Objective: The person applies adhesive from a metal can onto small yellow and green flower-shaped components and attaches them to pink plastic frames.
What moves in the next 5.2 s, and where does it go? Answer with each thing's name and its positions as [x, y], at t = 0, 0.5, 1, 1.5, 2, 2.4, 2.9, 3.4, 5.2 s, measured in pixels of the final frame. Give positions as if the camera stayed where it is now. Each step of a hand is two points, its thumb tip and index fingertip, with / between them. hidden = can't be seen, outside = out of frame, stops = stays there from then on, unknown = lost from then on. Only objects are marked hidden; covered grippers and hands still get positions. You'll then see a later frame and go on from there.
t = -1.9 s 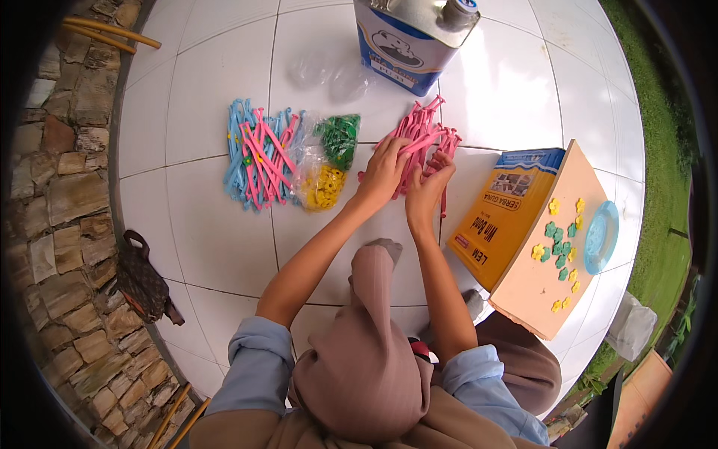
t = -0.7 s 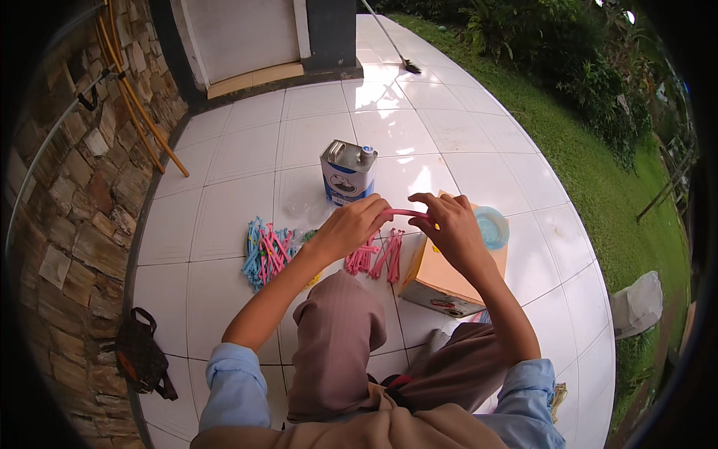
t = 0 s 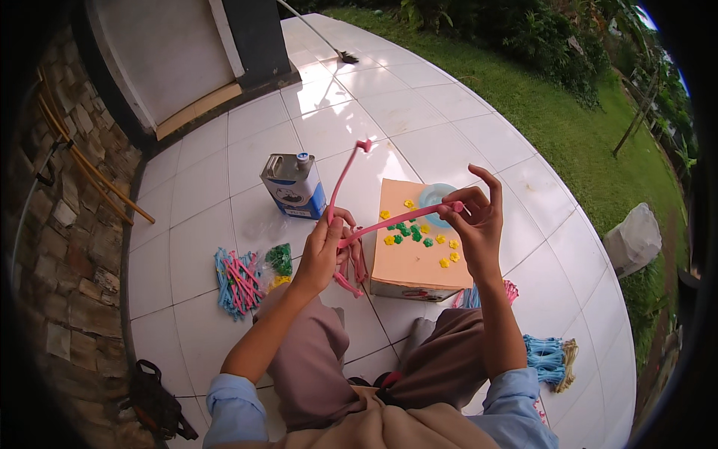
pink plastic straps, first pair: [350, 237] [357, 242] [372, 238] [366, 222] [355, 226] [352, 218] [348, 216] [355, 210] [359, 217]
yellow plastic flower: [389, 239] [389, 239] [389, 239] [389, 239] [389, 239] [389, 239] [387, 239] [379, 212] [384, 195]
left hand: [341, 218]/[350, 223] [370, 240]/[348, 240] [375, 240]/[357, 243] [373, 226]/[367, 226] [363, 222]/[355, 225] [359, 218]/[355, 220] [356, 217]/[349, 222] [376, 215]/[355, 220] [381, 209]/[359, 221]
right hand: [441, 209]/[468, 168] [437, 214]/[462, 182] [442, 220]/[464, 190] [433, 252]/[440, 241] [423, 245]/[425, 230] [417, 245]/[420, 230] [395, 247]/[389, 231] [383, 228]/[390, 205] [389, 197]/[415, 186]

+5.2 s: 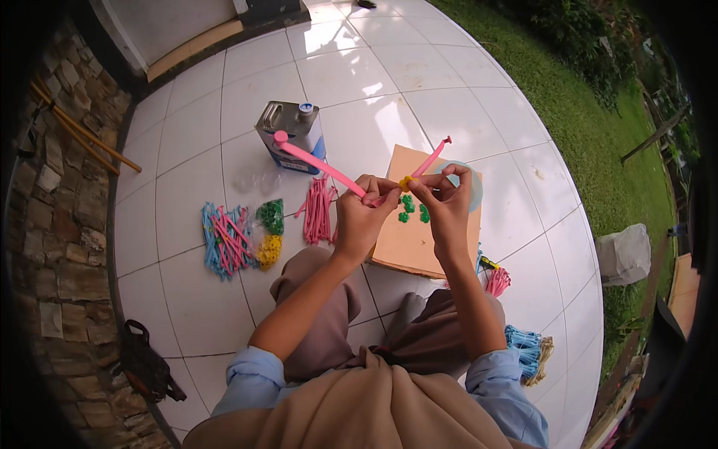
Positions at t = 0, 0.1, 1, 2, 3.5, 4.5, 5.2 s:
pink plastic straps, first pair: [370, 199] [370, 199] [370, 199] [326, 158] [354, 199] [338, 199] [350, 200]
yellow plastic flower: [406, 183] [405, 182] [411, 174] [331, 115] [397, 200] hidden hidden
green plastic flower: [403, 217] [403, 217] [403, 217] [403, 217] [403, 217] [403, 217] [407, 201]
left hand: [397, 192]/[371, 203] [397, 191]/[372, 203] [399, 189]/[378, 207] [314, 143]/[303, 142] [361, 203]/[350, 198] [346, 182]/[351, 192] [357, 190]/[354, 194]
right hand: [410, 182]/[440, 172] [412, 180]/[442, 172] [413, 175]/[441, 168] [344, 218]/[355, 198] [426, 189]/[412, 175] [435, 203]/[436, 189] [410, 203]/[418, 188]

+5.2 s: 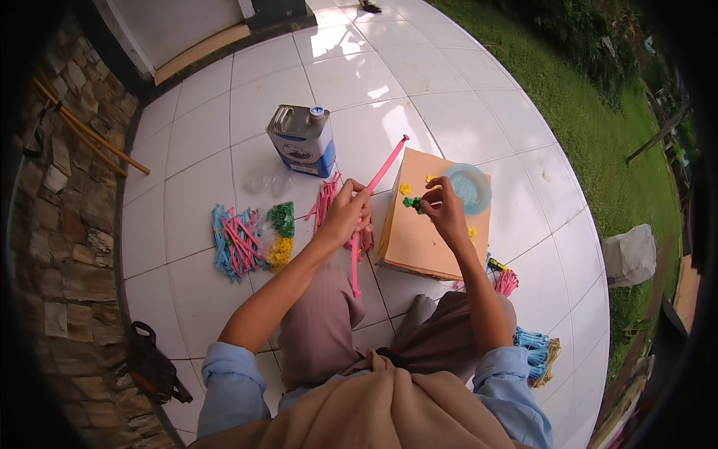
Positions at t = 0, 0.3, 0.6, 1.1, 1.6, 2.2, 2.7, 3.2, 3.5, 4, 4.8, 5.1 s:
pink plastic straps, first pair: [362, 202] [381, 201] [384, 205] [384, 211] [386, 211] [390, 193] [297, 196] [243, 248] [248, 241] stops
pink plastic straps, second pair: hidden hidden hidden hidden hidden hidden hidden hidden hidden [330, 206] [364, 198] [386, 211]
green plastic flower: [417, 203] [408, 193] [402, 195] [401, 203] [401, 201] [388, 189] [308, 180] [246, 227] [229, 241] [229, 241] hidden hidden
left hand: [369, 192]/[366, 196] [385, 196]/[382, 201] [391, 199]/[386, 203] [394, 207]/[390, 209] [397, 207]/[389, 207] [385, 196]/[376, 200] [290, 211]/[274, 195] [242, 228]/[232, 224] [283, 216]/[279, 208] [326, 218]/[318, 197] [356, 205]/[347, 194] [383, 215]/[374, 207]
right hand: [420, 205]/[428, 190] [417, 190]/[434, 174] [410, 190]/[430, 173] [410, 196]/[429, 177] [407, 197]/[427, 177] [391, 184]/[424, 161] [324, 168]/[345, 153] [275, 237]/[275, 234] [310, 220]/[313, 217] [341, 209]/[351, 199] [423, 211]/[436, 173] [457, 211]/[474, 190]

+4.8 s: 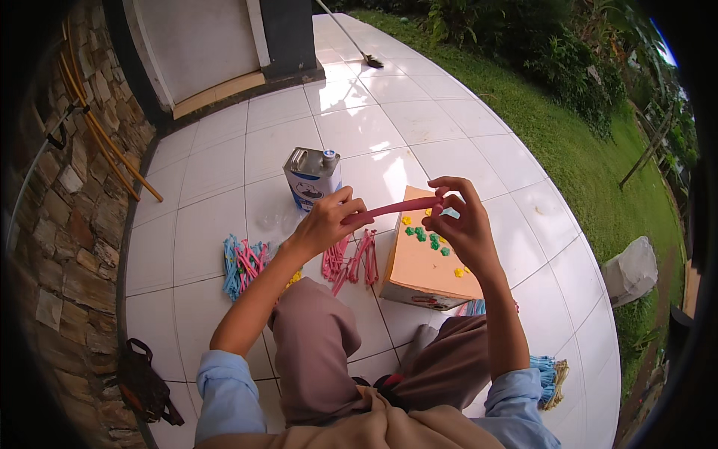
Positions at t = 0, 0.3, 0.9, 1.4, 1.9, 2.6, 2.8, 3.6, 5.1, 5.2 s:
pink plastic straps, second pair: [376, 212] [394, 223] [381, 233] [371, 236] [362, 223] [401, 250] [412, 252] [415, 254] [416, 249] [416, 248]
green plastic flower: [444, 251] [444, 251] [444, 251] [444, 251] [444, 251] [444, 251] [446, 251] [438, 234] [425, 229] [425, 225]
left hand: [367, 223]/[360, 213] [391, 227]/[383, 223] [372, 206]/[381, 228] [369, 211]/[376, 230] [364, 198]/[384, 205] [410, 241]/[409, 244] [419, 244]/[411, 250] [416, 247]/[416, 247] [421, 239]/[412, 241] [422, 240]/[412, 241]
right hand: [424, 217]/[433, 186] [452, 221]/[465, 203] [433, 242]/[441, 212] [434, 251]/[433, 229] [411, 264]/[409, 245] [452, 267]/[455, 253] [445, 257]/[449, 244] [442, 237]/[451, 219] [432, 227]/[455, 219] [426, 228]/[451, 215]

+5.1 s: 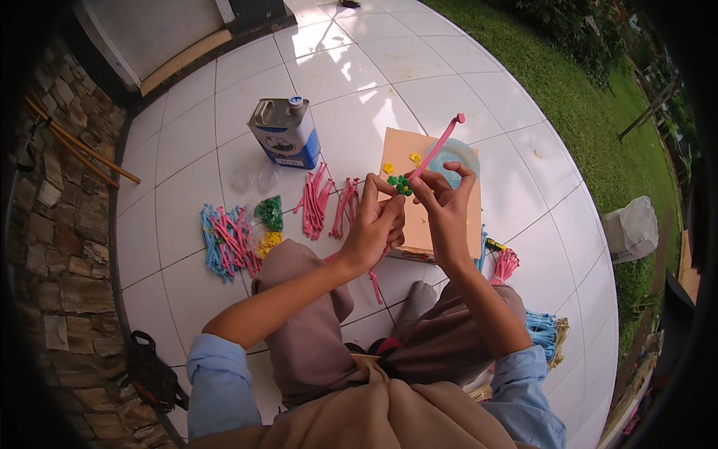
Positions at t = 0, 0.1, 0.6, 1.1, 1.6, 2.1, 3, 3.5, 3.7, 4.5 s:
pink plastic straps, second pair: [396, 208] [396, 206] [359, 198] [337, 190] [327, 181] [348, 175] [388, 187] [396, 178] [405, 194] [422, 212]
green plastic flower: [404, 186] [404, 181] [364, 155] hidden hidden hidden hidden hidden [396, 243] [393, 266]
left hand: [402, 195]/[391, 198] [403, 196]/[392, 198] [360, 167]/[360, 171] [299, 159]/[288, 135] [319, 193]/[326, 180] [331, 179]/[330, 163] [405, 191]/[379, 179] [396, 150]/[411, 152] [409, 160]/[421, 173] [421, 209]/[419, 222]
right hand: [414, 181]/[444, 168] [408, 182]/[439, 163] [398, 184]/[409, 167] [342, 210]/[344, 190] [370, 181]/[373, 160] [422, 158]/[444, 145] [493, 168]/[517, 150] [504, 219]/[525, 193] [464, 251]/[467, 227] [506, 188]/[547, 158]

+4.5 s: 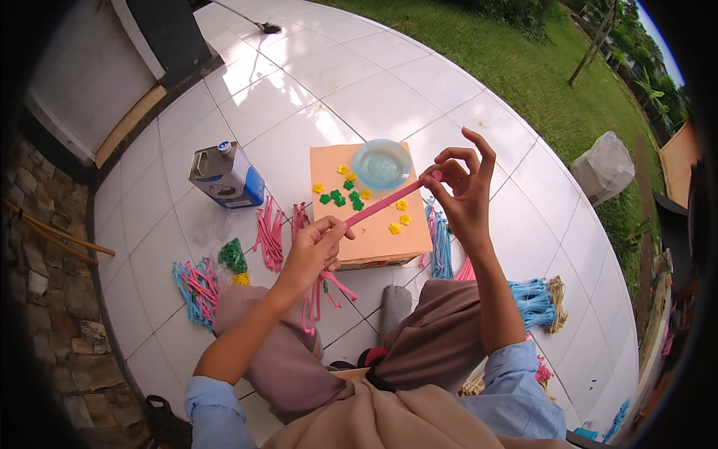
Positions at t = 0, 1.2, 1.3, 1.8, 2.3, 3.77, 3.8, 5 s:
pink plastic straps, second pair: [342, 227] [306, 205] [306, 201] [290, 209] [364, 249] [419, 186] [419, 186] [422, 178]
translucent blue bowl: [381, 164] [381, 164] [381, 164] [381, 164] [381, 164] [370, 160] [369, 159] [368, 149]
left hand: [343, 223]/[347, 236] [281, 218]/[282, 201] [278, 219]/[278, 200] [298, 222]/[289, 211] [223, 239]/[235, 238] [347, 158]/[343, 143] [345, 157]/[341, 142] [345, 185]/[350, 188]
right hand: [426, 177]/[464, 132] [359, 220]/[357, 206] [362, 216]/[357, 206] [352, 188]/[333, 177] [348, 244]/[338, 237] [421, 183]/[410, 158] [422, 184]/[411, 159] [437, 191]/[430, 157]

